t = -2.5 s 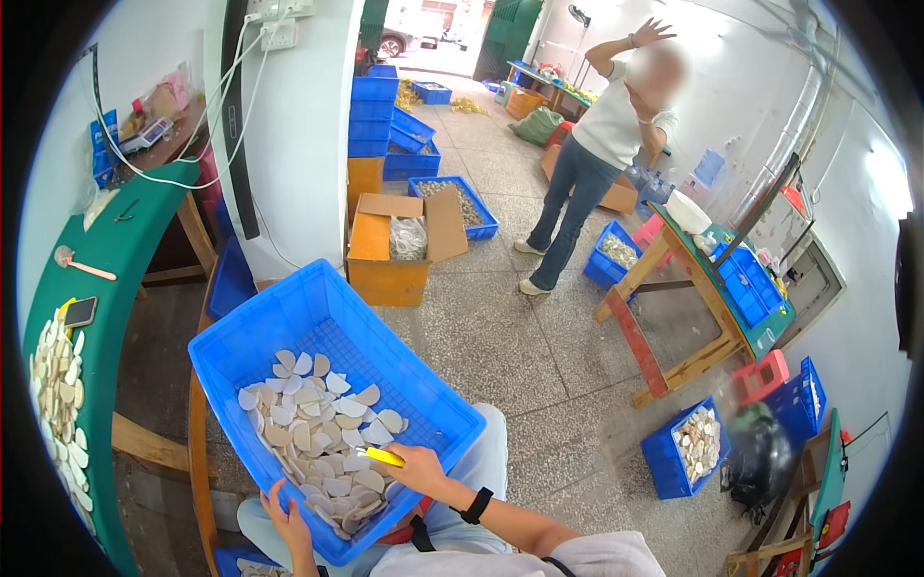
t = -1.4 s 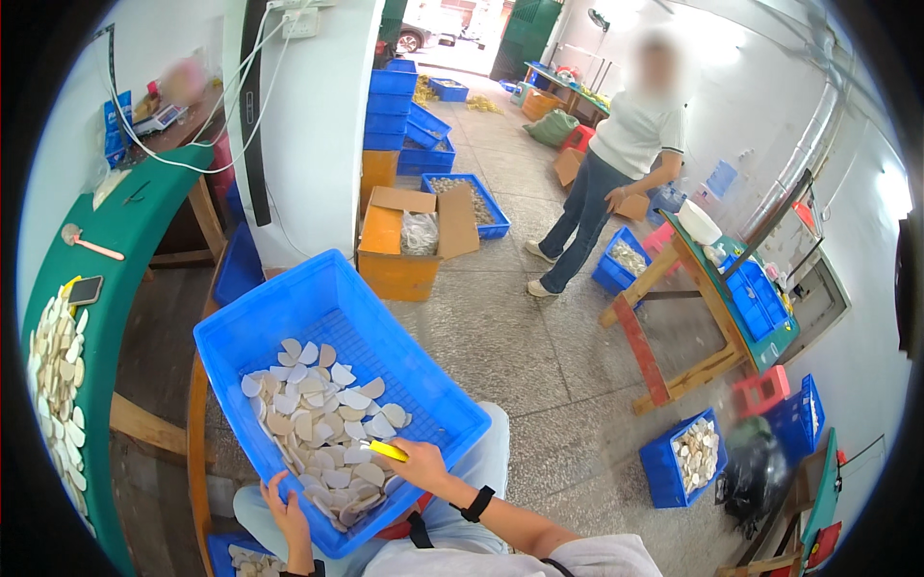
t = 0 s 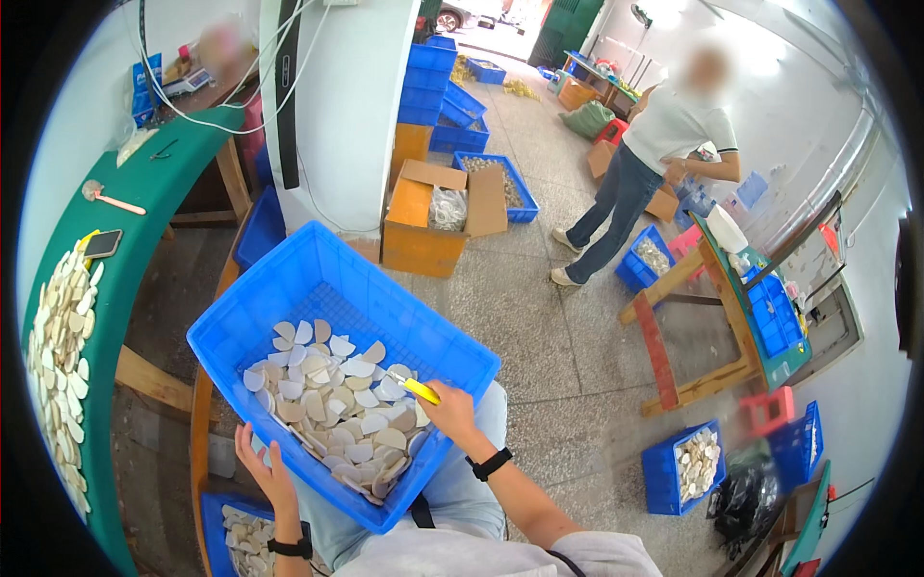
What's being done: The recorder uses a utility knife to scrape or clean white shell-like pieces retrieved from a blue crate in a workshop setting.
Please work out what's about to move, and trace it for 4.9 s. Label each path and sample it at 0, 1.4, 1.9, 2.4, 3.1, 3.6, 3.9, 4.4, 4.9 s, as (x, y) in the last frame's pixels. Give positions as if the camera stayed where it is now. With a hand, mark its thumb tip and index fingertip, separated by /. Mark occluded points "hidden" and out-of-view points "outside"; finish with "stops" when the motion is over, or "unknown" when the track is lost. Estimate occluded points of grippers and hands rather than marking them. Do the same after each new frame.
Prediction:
large blue plastic crate: (339, 372) (338, 376) (328, 384) (319, 387) (331, 375) (321, 372) (337, 373) (353, 402) (332, 383)
yellow utility knife: (420, 389) (426, 385) (454, 367) (459, 357) (434, 378) (448, 366) (447, 377) (424, 370) (424, 382)
white half-round shell piece: (400, 374) (407, 383) (429, 372) (432, 362) (409, 375) (425, 370) (425, 378) (407, 373) (395, 377)
left hand: (271, 445)/(246, 425) (281, 446)/(257, 414) (290, 436)/(268, 408) (292, 436)/(271, 411) (283, 442)/(261, 416) (296, 430)/(277, 409) (295, 437)/(273, 414) (271, 428)/(253, 403) (273, 442)/(252, 417)
right hand: (417, 398)/(423, 388) (415, 390)/(429, 386) (439, 373)/(454, 376) (447, 368)/(461, 359) (424, 380)/(440, 382) (435, 372)/(448, 374) (434, 383)/(448, 384) (413, 378)/(427, 375) (416, 389)/(423, 382)

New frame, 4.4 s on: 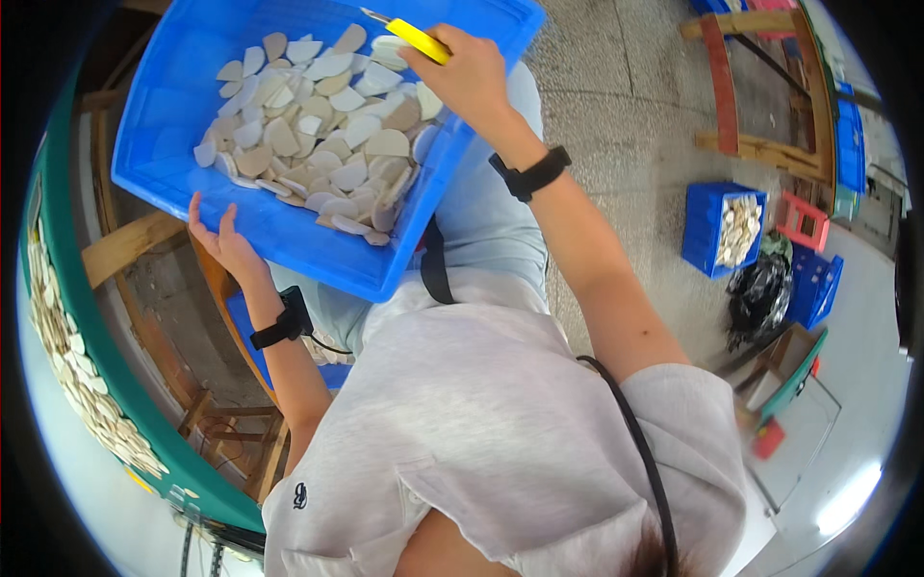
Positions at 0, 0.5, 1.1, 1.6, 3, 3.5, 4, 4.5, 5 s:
large blue plastic crate: (321, 115) (286, 104) (290, 97) (270, 128) (220, 161) stops
yellow utility knife: (417, 39) (421, 57) (458, 46) (411, 105) (350, 198) (371, 151) (354, 166) (348, 218) (345, 229)
white half-round shell piece: (390, 49) (374, 60) (419, 52) (343, 122) (256, 236) (299, 212) (280, 248) (266, 262) (273, 251)
left hand: (231, 204)/(202, 189) (240, 220)/(207, 205) (251, 203)/(218, 189) (272, 203)/(236, 172) (248, 260)/(291, 216) (268, 233)/(267, 168) (247, 230)/(304, 222) (228, 238)/(289, 245) (285, 238)/(294, 232)
right hand: (400, 54)/(425, 46) (408, 70)/(420, 57) (434, 52)/(453, 50) (368, 131)/(380, 113) (350, 222)/(336, 185) (344, 202)/(356, 202) (348, 189)/(347, 192) (357, 234)/(338, 199) (362, 247)/(327, 205)

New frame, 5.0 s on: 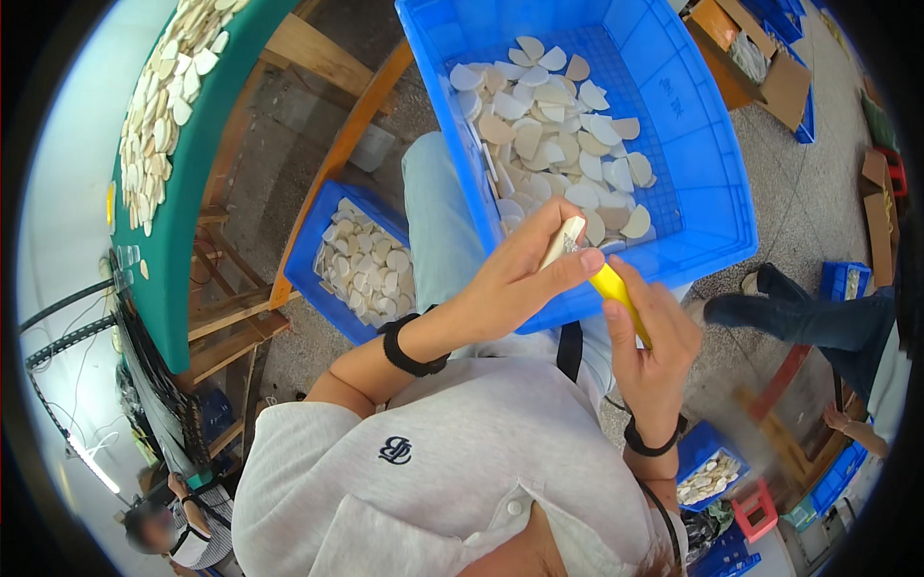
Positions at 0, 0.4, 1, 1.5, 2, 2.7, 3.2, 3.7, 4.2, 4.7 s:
yellow utility knife: (611, 284) (605, 278) (649, 253) (605, 278) (604, 278) (601, 278) (599, 268) (643, 252) (605, 277) (607, 279)
white half-round shell piece: (562, 244) (557, 243) (541, 249) (560, 242) (554, 244) (550, 243) (544, 245) (536, 256) (558, 239) (552, 249)
left hand: (599, 256)/(581, 248) (589, 252)/(569, 248) (532, 183)/(554, 255) (581, 234)/(574, 255) (589, 257)/(577, 250) (592, 253)/(569, 247) (583, 247)/(556, 254) (522, 176)/(549, 265) (578, 232)/(578, 257) (590, 255)/(571, 253)
right hand: (604, 303)/(620, 261) (603, 299)/(618, 260) (649, 266)/(661, 238) (606, 297)/(619, 258) (603, 300)/(617, 261) (598, 299)/(613, 262) (601, 289)/(617, 256) (645, 269)/(655, 245) (604, 297)/(620, 261) (605, 298)/(622, 263)

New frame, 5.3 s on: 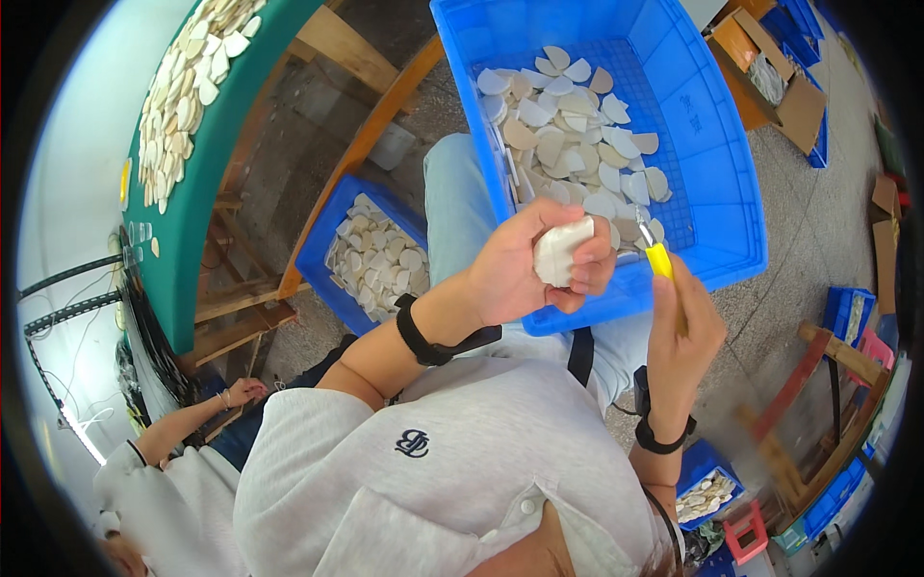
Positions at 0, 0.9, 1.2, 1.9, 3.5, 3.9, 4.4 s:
yellow utility knife: (658, 261) (651, 224) (660, 233) (653, 217) (698, 245) (695, 267) (690, 277)
white half-round shell piece: (562, 250) (122, 61) hidden hidden hidden hidden hidden
beige half-round shell piece: hidden hidden hidden (586, 118) (663, 226) (654, 243) (573, 250)
left hand: (565, 192)/(571, 259) (140, 71)/(163, 46) (353, 75)/(370, 71) (587, 138)/(579, 117) (643, 206)/(654, 217) (633, 264)/(653, 201) (591, 202)/(591, 255)
right hand: (662, 277)/(669, 254) (653, 234)/(654, 225) (664, 243)/(665, 233) (655, 229)/(660, 217) (683, 245)/(683, 229) (656, 258)/(658, 256) (673, 296)/(679, 264)

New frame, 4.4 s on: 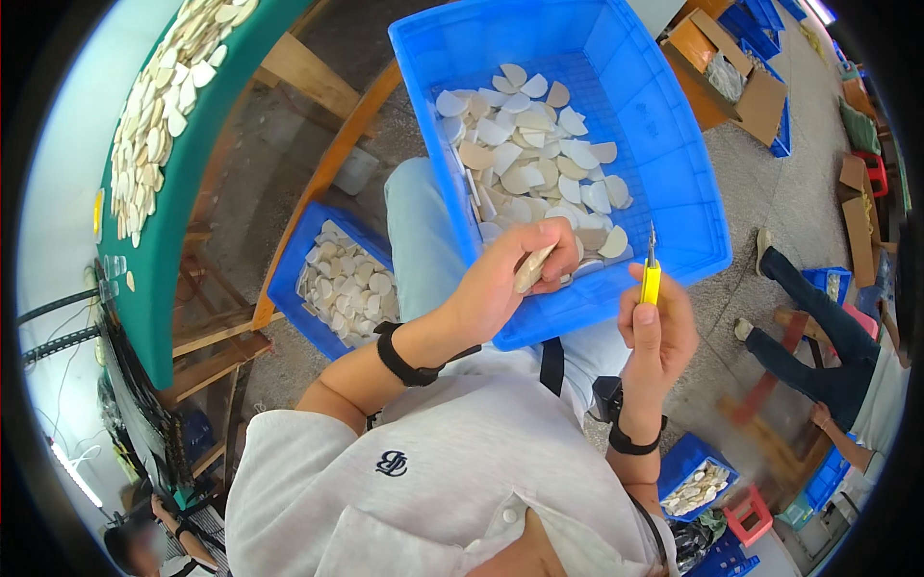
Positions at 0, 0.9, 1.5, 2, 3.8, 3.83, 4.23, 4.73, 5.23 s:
yellow utility knife: (650, 283) (598, 289) (594, 275) (586, 284) (585, 281) (584, 280) (592, 261) (609, 259) (585, 285)
beige half-round shell piece: (533, 268) (542, 263) (531, 257) (531, 253) (539, 247) (538, 248) (530, 249) (519, 252) (532, 256)
left hand: (547, 221)/(550, 272) (583, 270)/(560, 273) (576, 260)/(544, 266) (574, 257)/(548, 263) (575, 253)/(553, 262) (574, 253)/(553, 262) (566, 245)/(539, 265) (530, 201)/(528, 258) (569, 261)/(548, 269)
right hand: (633, 303)/(639, 271) (590, 310)/(608, 265) (586, 293)/(604, 252) (580, 303)/(596, 261) (580, 302)/(593, 265) (580, 303)/(593, 264) (590, 280)/(605, 248) (606, 276)/(616, 250) (580, 306)/(595, 268)

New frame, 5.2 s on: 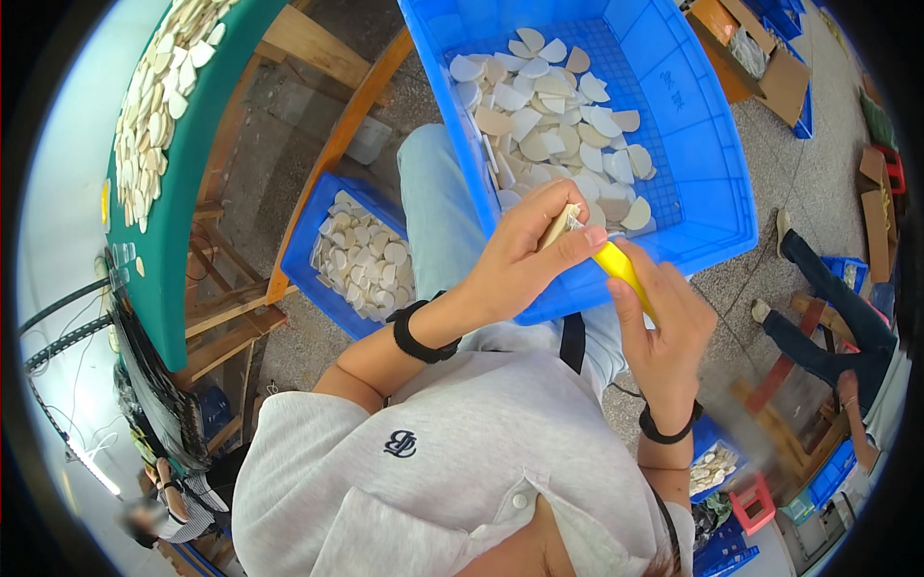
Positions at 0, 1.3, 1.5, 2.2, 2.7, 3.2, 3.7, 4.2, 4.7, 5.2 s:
yellow utility knife: (614, 261) (648, 217) (652, 220) (629, 272) (620, 271) (662, 227) (630, 232) (602, 257) (649, 233) (632, 219)
beige half-round shell piece: (559, 228) (563, 260) (560, 263) (577, 233) (572, 235) (554, 239) (541, 234) (550, 219) (538, 234) (513, 212)
left hand: (599, 235)/(575, 242) (545, 161)/(568, 262) (575, 185)/(568, 261) (615, 253)/(594, 242) (608, 243)/(584, 250) (533, 153)/(563, 240) (553, 179)/(552, 235) (587, 226)/(565, 230) (532, 163)/(549, 237) (515, 170)/(519, 204)
right hand: (608, 283)/(626, 244) (617, 225)/(602, 226) (618, 234)/(606, 230) (620, 287)/(631, 254) (615, 291)/(631, 254) (658, 242)/(667, 222) (628, 245)/(636, 225) (594, 274)/(608, 235) (638, 252)/(650, 225) (633, 232)/(640, 215)

